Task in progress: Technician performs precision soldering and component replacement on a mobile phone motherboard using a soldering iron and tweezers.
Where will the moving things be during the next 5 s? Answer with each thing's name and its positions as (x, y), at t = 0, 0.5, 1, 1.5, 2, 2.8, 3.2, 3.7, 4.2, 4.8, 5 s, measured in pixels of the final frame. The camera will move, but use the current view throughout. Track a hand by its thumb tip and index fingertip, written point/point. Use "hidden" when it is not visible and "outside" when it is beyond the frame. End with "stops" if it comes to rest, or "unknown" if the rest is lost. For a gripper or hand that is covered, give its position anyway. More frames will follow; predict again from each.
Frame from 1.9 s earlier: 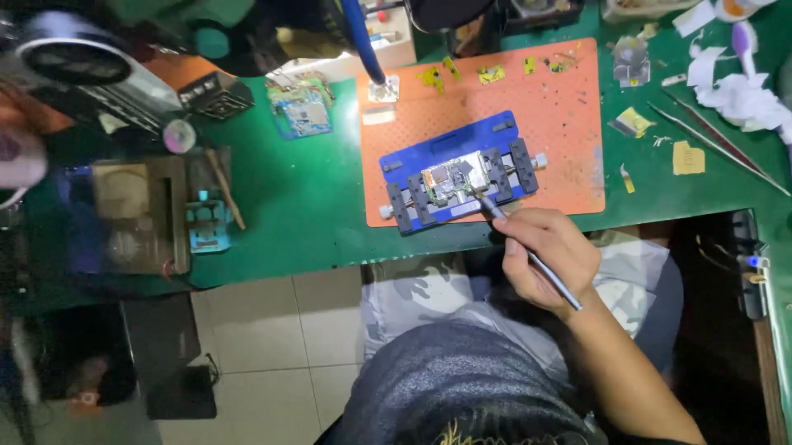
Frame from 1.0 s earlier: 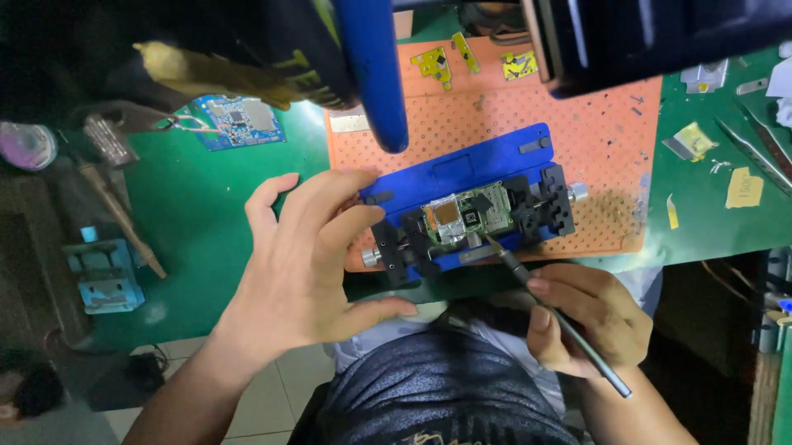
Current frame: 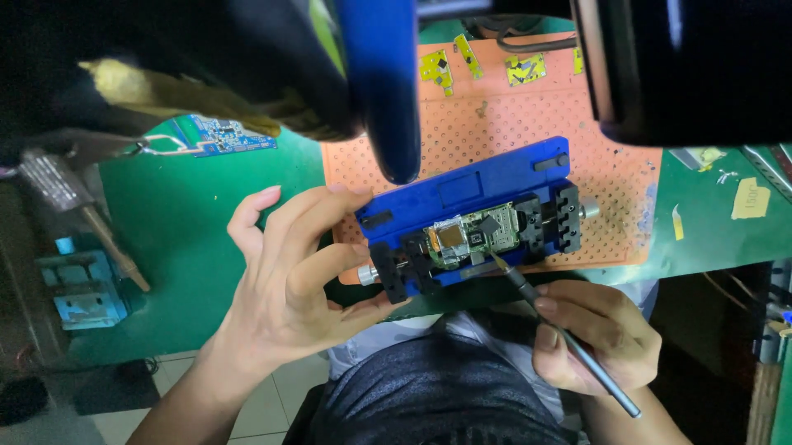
gray precision knife: (567, 336) (566, 337) (567, 336) (573, 337) (594, 339) (566, 342) (563, 341) stops
left hand: (407, 280)/(356, 264) (405, 273)/(352, 267) (406, 275)/(356, 265) (406, 275)/(355, 265) (407, 275)/(355, 266) (412, 290)/(361, 248) (409, 295)/(369, 240) (406, 296)/(369, 238) (409, 292)/(362, 244) (410, 292)/(367, 240) (410, 292)/(369, 235)
right hand: (542, 323)/(550, 308) (541, 323)/(548, 307) (542, 323)/(548, 307) (550, 327)/(558, 308) (580, 324)/(568, 308) (547, 332)/(547, 312) (540, 328)/(542, 306) stops

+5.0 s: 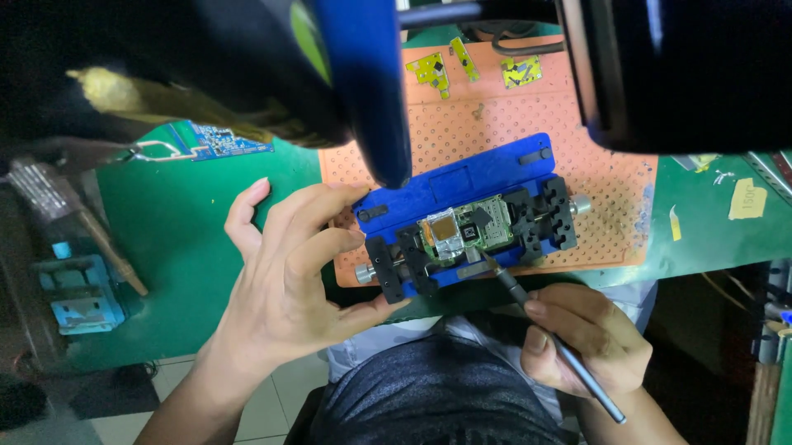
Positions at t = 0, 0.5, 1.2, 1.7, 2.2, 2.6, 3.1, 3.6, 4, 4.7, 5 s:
blue PCB holder with clamped motherboard: (464, 219) (462, 220) (451, 232) (449, 233) (449, 231) (452, 232) (452, 231) (447, 233) (403, 225) (430, 225) (414, 224)
gray precision knife: (554, 340) (569, 343) (597, 328) (605, 324) (625, 321) (629, 321) (637, 316) (638, 319) (600, 366) (553, 359) (531, 331)
left hand: (406, 295)/(364, 238) (409, 290)/(358, 237) (404, 306)/(347, 248) (397, 302)/(347, 254) (398, 302)/(344, 254) (400, 298)/(346, 257) (401, 298)/(347, 256) (395, 295)/(344, 251) (370, 305)/(289, 249) (383, 315)/(289, 158) (370, 298)/(248, 139)
right hand: (531, 328)/(536, 309) (551, 331)/(544, 308) (605, 340)/(588, 297) (619, 338)/(600, 297) (642, 337)/(618, 295) (653, 338)/(620, 298) (669, 332)/(630, 295) (667, 337)/(631, 298) (594, 353)/(592, 323) (536, 350)/(544, 318) (514, 310)/(516, 287)

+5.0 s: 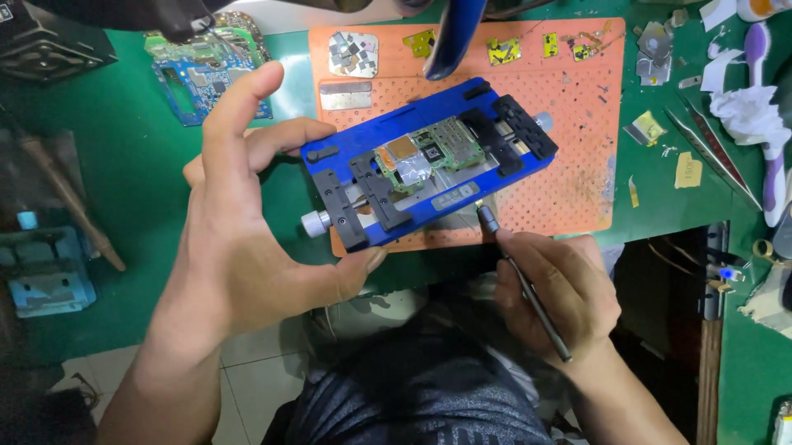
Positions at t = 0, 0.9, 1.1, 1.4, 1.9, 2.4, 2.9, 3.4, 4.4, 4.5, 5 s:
blue PCB holder with clamped motherboard: (427, 164) (409, 184) (399, 206) (402, 204) (402, 203) (387, 204) (389, 200) (398, 200) (401, 205) stops
gray precision knife: (523, 282) (528, 317) (560, 343) (593, 340) (687, 298) (751, 210) (771, 161) (768, 165) (762, 173) stops
red and silver tweezers: (715, 153) (715, 153) (715, 153) (715, 153) (715, 153) (715, 153) (715, 153) (764, 161) (533, 172) (513, 165) (524, 165)
left hand: (380, 245)/(276, 73) (362, 281)/(265, 113) (355, 282)/(285, 176) (346, 274)/(299, 185) (347, 277)/(305, 182) (342, 286)/(306, 173) (345, 288)/(307, 166) (349, 291)/(314, 167) (354, 288)/(318, 171) stops
right hand: (507, 265)/(508, 243) (512, 307)/(501, 286) (535, 329)/(536, 314) (568, 330)/(575, 311) (644, 323)/(673, 278) (749, 263)/(731, 236) (746, 196)/(755, 185) (772, 194)/outside (487, 161)/(500, 148) (477, 152)/(484, 150) (499, 146)/(508, 143)

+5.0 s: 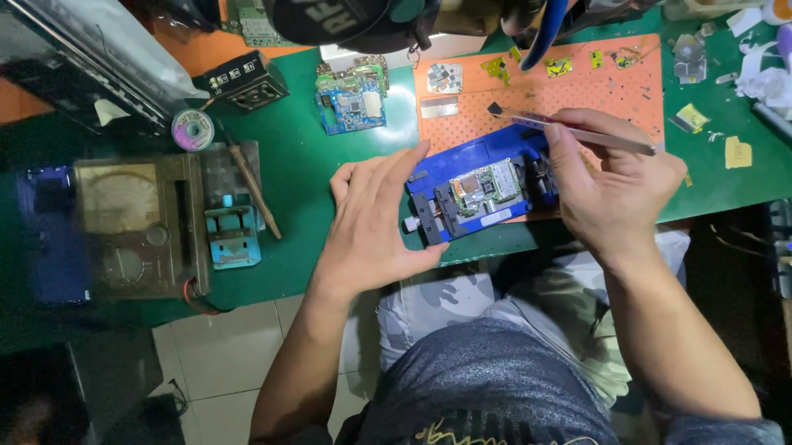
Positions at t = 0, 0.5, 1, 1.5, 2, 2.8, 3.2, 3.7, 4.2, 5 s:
blue PCB holder with clamped motherboard: (478, 185) (483, 183) (483, 180) (499, 186) (526, 181) stops
red and silver tweezers: (579, 135) (703, 149) (726, 184) (750, 222) (736, 225) (562, 185) (680, 174) (768, 176) outside outside
small black chip: (495, 110) (662, 134) (638, 165) (653, 197) (607, 183) hidden hidden hidden (525, 145) (525, 145)
left hand: (446, 248)/(427, 149) (460, 255)/(433, 143) (450, 245)/(443, 130) (461, 239)/(466, 143) (489, 257)/(475, 130) (457, 228)/(424, 169) (508, 162)/(520, 145) (511, 139)/(527, 151) (518, 126)/(517, 122) (472, 249)/(520, 111)
right hand: (558, 121)/(565, 120) (710, 150)/(701, 151) (744, 182)/(716, 174) (776, 219)/(757, 214) (722, 224)/(730, 210) (592, 227)/(558, 200) (637, 184)/(639, 162) (690, 200)/(696, 175) outside/(788, 182) (724, 177)/(742, 143)

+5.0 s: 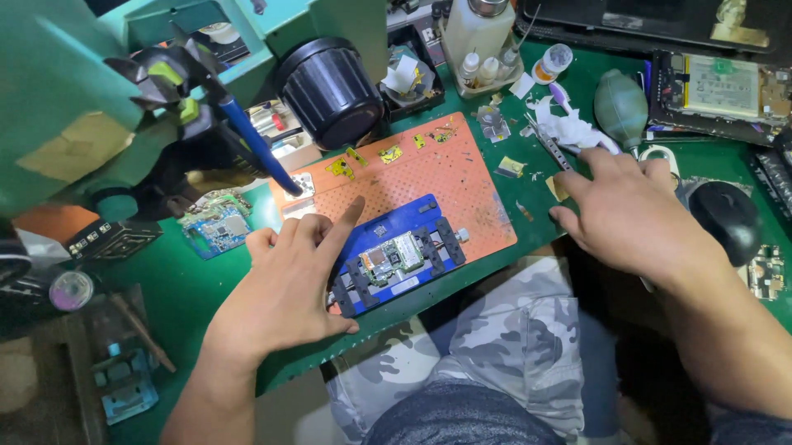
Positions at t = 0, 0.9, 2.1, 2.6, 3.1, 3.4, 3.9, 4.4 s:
red and silver tweezers: (552, 147) (559, 163) stops
small flux dropper bottle: hidden (531, 95) (515, 125) (435, 255) (429, 263) (423, 261) (426, 260) (431, 263)
left hand: (361, 332)/(359, 205) (361, 271)/(343, 180) (354, 258)/(338, 183) (352, 252)/(337, 184) (356, 253)/(342, 188) (357, 253)/(344, 190) (358, 253)/(345, 190) (353, 249)/(346, 188)
right hand: (556, 210)/(562, 178) (541, 100)/(557, 97) (524, 148)/(533, 124) (436, 264)/(444, 245) (425, 266)/(435, 254) (420, 265)/(429, 253) (424, 261)/(432, 251) (432, 263)/(437, 252)

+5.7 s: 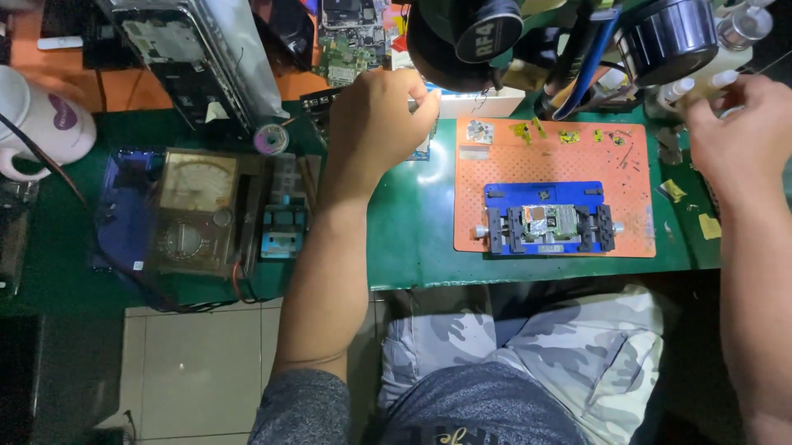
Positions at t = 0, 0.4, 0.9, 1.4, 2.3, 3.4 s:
red and silver tweezers: (719, 207) (719, 207) (709, 194) (702, 195) (731, 306) (676, 288)
left hand: (417, 99)/(400, 121) (440, 103)/(411, 128) (493, 141)/(483, 144) (492, 156)/(482, 158) (485, 167)/(481, 166) (490, 169)/(487, 170)
right hand: (693, 93)/(714, 112) (743, 93)/(762, 75) (724, 202)/(732, 210) (722, 205)/(728, 209) (711, 283)/(720, 273) (673, 269)/(673, 265)

